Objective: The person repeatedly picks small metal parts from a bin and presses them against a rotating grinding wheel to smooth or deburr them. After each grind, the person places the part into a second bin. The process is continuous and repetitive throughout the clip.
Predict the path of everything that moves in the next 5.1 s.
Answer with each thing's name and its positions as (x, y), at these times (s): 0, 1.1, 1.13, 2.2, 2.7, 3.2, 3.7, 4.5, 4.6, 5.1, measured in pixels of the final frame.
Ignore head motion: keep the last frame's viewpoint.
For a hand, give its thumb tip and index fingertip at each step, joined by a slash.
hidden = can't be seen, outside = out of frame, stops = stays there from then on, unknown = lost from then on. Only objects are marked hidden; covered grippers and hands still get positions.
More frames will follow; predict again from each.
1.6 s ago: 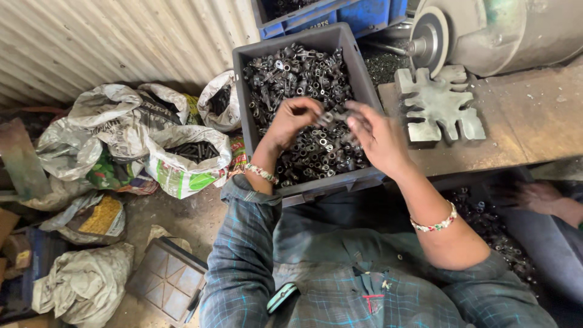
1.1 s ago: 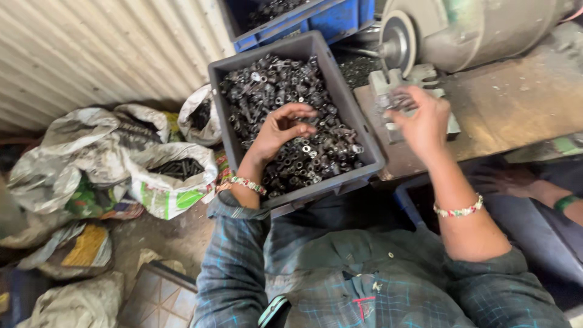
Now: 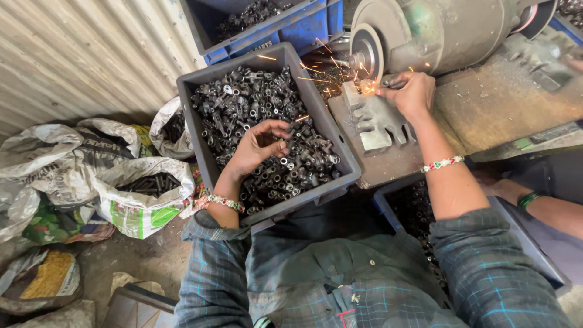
small dark metal rocker arm: (380, 87) (387, 113) (387, 111) (384, 95) (378, 132) (383, 109) (378, 92) hidden hidden hidden
small dark metal rocker arm: hidden hidden hidden hidden hidden hidden hidden hidden (245, 126) (299, 144)
left hand: (284, 145)/(288, 127) (284, 149)/(287, 133) (284, 149)/(287, 133) (278, 146)/(275, 133) (241, 137)/(236, 130) (234, 136)/(232, 133) (231, 133)/(229, 134) (235, 136)/(231, 131) (248, 130)/(243, 125) (284, 137)/(285, 131)
right hand: (379, 92)/(392, 87) (395, 116)/(393, 116) (394, 114)/(393, 115) (379, 102)/(393, 100) (390, 136)/(391, 141) (385, 117)/(396, 112) (375, 93)/(391, 93) (297, 110)/(300, 96) (302, 128)/(302, 113) (310, 167)/(301, 133)

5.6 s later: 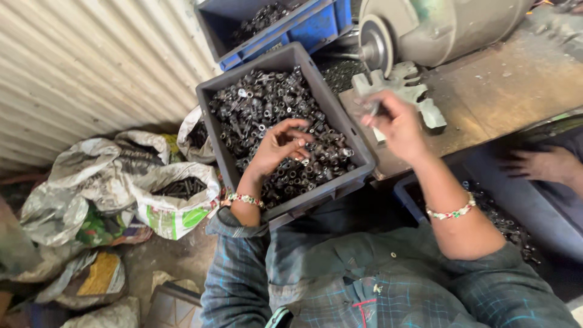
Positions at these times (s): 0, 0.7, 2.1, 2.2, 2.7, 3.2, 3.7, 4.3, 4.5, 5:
small dark metal rocker arm: (372, 108) (408, 88) (394, 76) (396, 78) (392, 97) (397, 71) (401, 79) (385, 118) (379, 128) (350, 175)
left hand: (302, 141)/(307, 126) (303, 143)/(305, 133) (301, 144)/(303, 136) (300, 145)/(303, 136) (302, 145)/(304, 136) (301, 146)/(304, 137) (284, 149)/(267, 139) (276, 140)/(270, 137) (280, 131)/(272, 128) (286, 127)/(281, 122)
right hand: (362, 119)/(365, 106) (399, 96)/(410, 85) (386, 80)/(402, 79) (391, 85)/(403, 79) (403, 98)/(401, 100) (393, 77)/(408, 69) (392, 83)/(406, 78) (398, 121)/(395, 127) (395, 127)/(391, 136) (354, 179)/(353, 164)

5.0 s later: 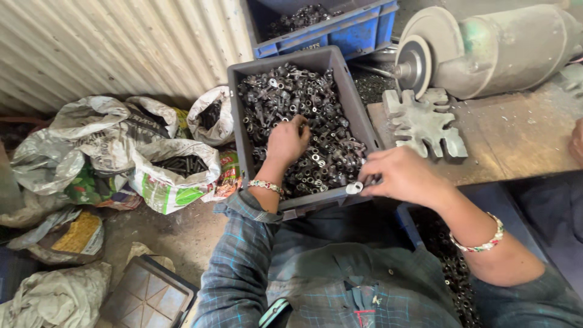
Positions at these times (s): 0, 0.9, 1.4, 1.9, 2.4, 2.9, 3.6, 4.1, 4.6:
small dark metal rocker arm: hidden (323, 124) (390, 128) (434, 112) (421, 98) (426, 100) (420, 121) (422, 113) (426, 100)
left hand: (307, 128)/(302, 122) (310, 117)/(314, 126) (321, 141)/(323, 126) (316, 145)/(317, 133) (315, 143)/(316, 131) (315, 145)/(317, 132) (315, 147)/(317, 136) stops
right hand: (365, 190)/(368, 175) (320, 134)/(313, 115) (382, 135)/(389, 123) (424, 119)/(435, 111) (418, 104)/(429, 99) (418, 105)/(432, 100) (424, 129)/(426, 124) (420, 120)/(431, 115) (419, 106)/(433, 103)

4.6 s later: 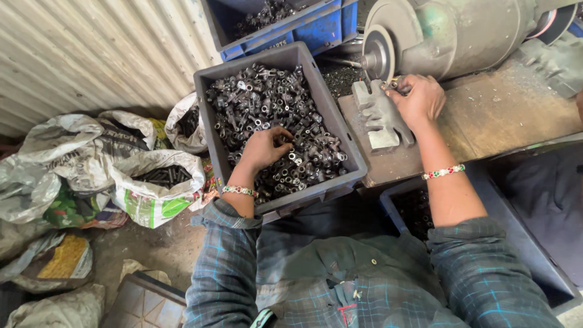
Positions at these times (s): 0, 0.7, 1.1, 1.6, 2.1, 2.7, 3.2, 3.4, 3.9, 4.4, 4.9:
small dark metal rocker arm: hidden hidden hidden hidden (416, 195) (407, 105) (401, 79) (401, 79) (399, 80) (393, 103) (391, 100)
left hand: (290, 147)/(290, 138) (284, 157)/(270, 149) (271, 163)/(277, 153) (278, 154)/(279, 147) (393, 185)/(398, 173) (273, 102)/(269, 85) (285, 109)/(275, 89) (290, 109)/(283, 89) (286, 112)/(280, 96) (285, 117)/(279, 102) (285, 121)/(280, 106)
right hand: (389, 93)/(402, 89) (340, 50)/(353, 8) (368, 146)/(372, 138) (393, 176)/(398, 168) (411, 216)/(436, 190) (398, 112)/(408, 102) (394, 86)/(405, 81) (394, 84)/(407, 76) (390, 85)/(406, 81) (397, 108)/(399, 106) (391, 107)/(398, 99)

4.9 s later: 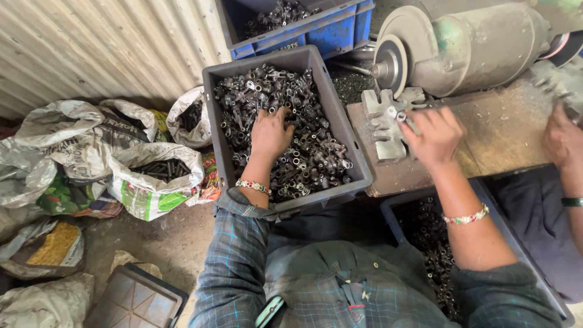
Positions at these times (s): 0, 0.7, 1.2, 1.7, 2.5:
small dark metal rocker arm: (401, 116) (399, 96) (404, 100) (405, 105) hidden
left hand: (291, 128)/(287, 112) (291, 130)/(288, 114) (289, 129)/(285, 115) (271, 126)/(258, 117) (263, 122)/(263, 126)
right hand: (400, 122)/(408, 115) (403, 108)/(410, 103) (398, 104)/(412, 102) (400, 110)/(415, 108) (348, 142)/(353, 129)

